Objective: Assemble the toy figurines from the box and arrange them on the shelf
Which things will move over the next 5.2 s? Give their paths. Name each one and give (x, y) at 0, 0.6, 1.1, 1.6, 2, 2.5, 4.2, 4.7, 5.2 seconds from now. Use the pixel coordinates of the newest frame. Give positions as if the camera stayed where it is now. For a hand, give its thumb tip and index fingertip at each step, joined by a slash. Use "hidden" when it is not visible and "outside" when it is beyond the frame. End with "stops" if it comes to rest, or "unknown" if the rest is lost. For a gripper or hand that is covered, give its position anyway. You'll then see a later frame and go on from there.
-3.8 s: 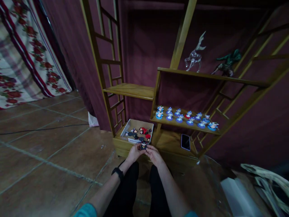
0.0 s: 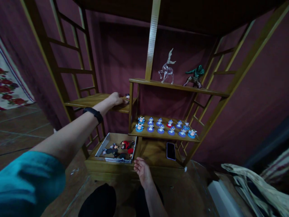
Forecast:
small black-haired figurine in dark outfit: (119, 156) (119, 156) (119, 156) (119, 156) (119, 156) (119, 156) (118, 156) (122, 146) (124, 147)
dark round figurine base: (124, 155) (124, 155) (124, 155) (124, 155) (123, 155) (123, 151) hidden (113, 149) (119, 146)
left hand: (128, 100)/(124, 99) (107, 148)/(106, 146) (109, 142)/(109, 141) (104, 139)/(104, 137) stops
right hand: (140, 163)/(139, 159) (129, 168)/(129, 167) (125, 156)/(121, 154) (124, 150)/(122, 150) (120, 158)/(120, 153) (121, 153)/(121, 148) (116, 157)/(116, 154) (122, 144)/(121, 142) (124, 143)/(123, 143)

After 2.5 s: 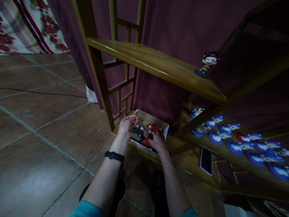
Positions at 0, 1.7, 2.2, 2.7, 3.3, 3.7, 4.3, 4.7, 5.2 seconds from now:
small black-haired figurine in dark outfit: (142, 138) (142, 138) (151, 131) (155, 134) (161, 136) (160, 134) (160, 133) (158, 134) (158, 134)
dark round figurine base: (150, 136) hidden (140, 130) (148, 130) (151, 131) (153, 132) (154, 134) stops
right hand: (149, 139)/(149, 132) (141, 141)/(142, 136) (153, 131)/(152, 127) (158, 133)/(156, 131) (161, 137)/(162, 134) (158, 136)/(160, 131) (158, 135)/(159, 130) (157, 135)/(158, 130) (156, 137)/(157, 130)

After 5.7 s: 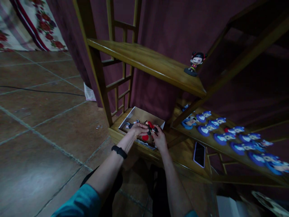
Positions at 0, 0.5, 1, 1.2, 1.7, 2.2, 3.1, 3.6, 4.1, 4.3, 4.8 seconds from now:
small black-haired figurine in dark outfit: (154, 130) (154, 130) (153, 130) (153, 128) (152, 128) (151, 128) (151, 126) (151, 126) (151, 137) (152, 146) (152, 158)
dark round figurine base: (149, 132) (149, 132) (149, 132) (149, 131) (149, 131) (149, 131) (150, 131) (151, 131) (153, 141) (153, 151) (152, 164)
left hand: (150, 130)/(148, 128) (151, 130)/(148, 129) (150, 130)/(148, 128) (149, 129)/(148, 126) (150, 129)/(148, 126) (150, 129)/(148, 126) (151, 128)/(149, 126) (152, 131)/(150, 127) (151, 142)/(149, 135) (151, 152)/(150, 144) (153, 170)/(152, 157)
right hand: (153, 132)/(153, 125) (153, 133)/(154, 125) (152, 132)/(154, 124) (152, 132)/(156, 123) (152, 129)/(152, 128) (151, 130)/(152, 129) (154, 130)/(154, 127) (154, 131)/(155, 127) (157, 144)/(156, 138) (158, 154)/(157, 147) (156, 165)/(156, 157)

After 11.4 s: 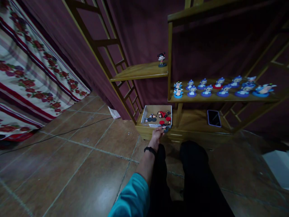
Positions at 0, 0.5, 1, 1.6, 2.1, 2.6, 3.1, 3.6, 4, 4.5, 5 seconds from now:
small black-haired figurine in dark outfit: (164, 128) (165, 128) (165, 128) (167, 127) stops
left hand: (164, 130)/(162, 128) (165, 130)/(163, 128) (165, 130)/(164, 128) (167, 130)/(166, 128) (169, 130)/(168, 128) (170, 131)/(168, 128) (170, 130)/(168, 128) (171, 131)/(169, 127) (171, 131)/(169, 128) stops

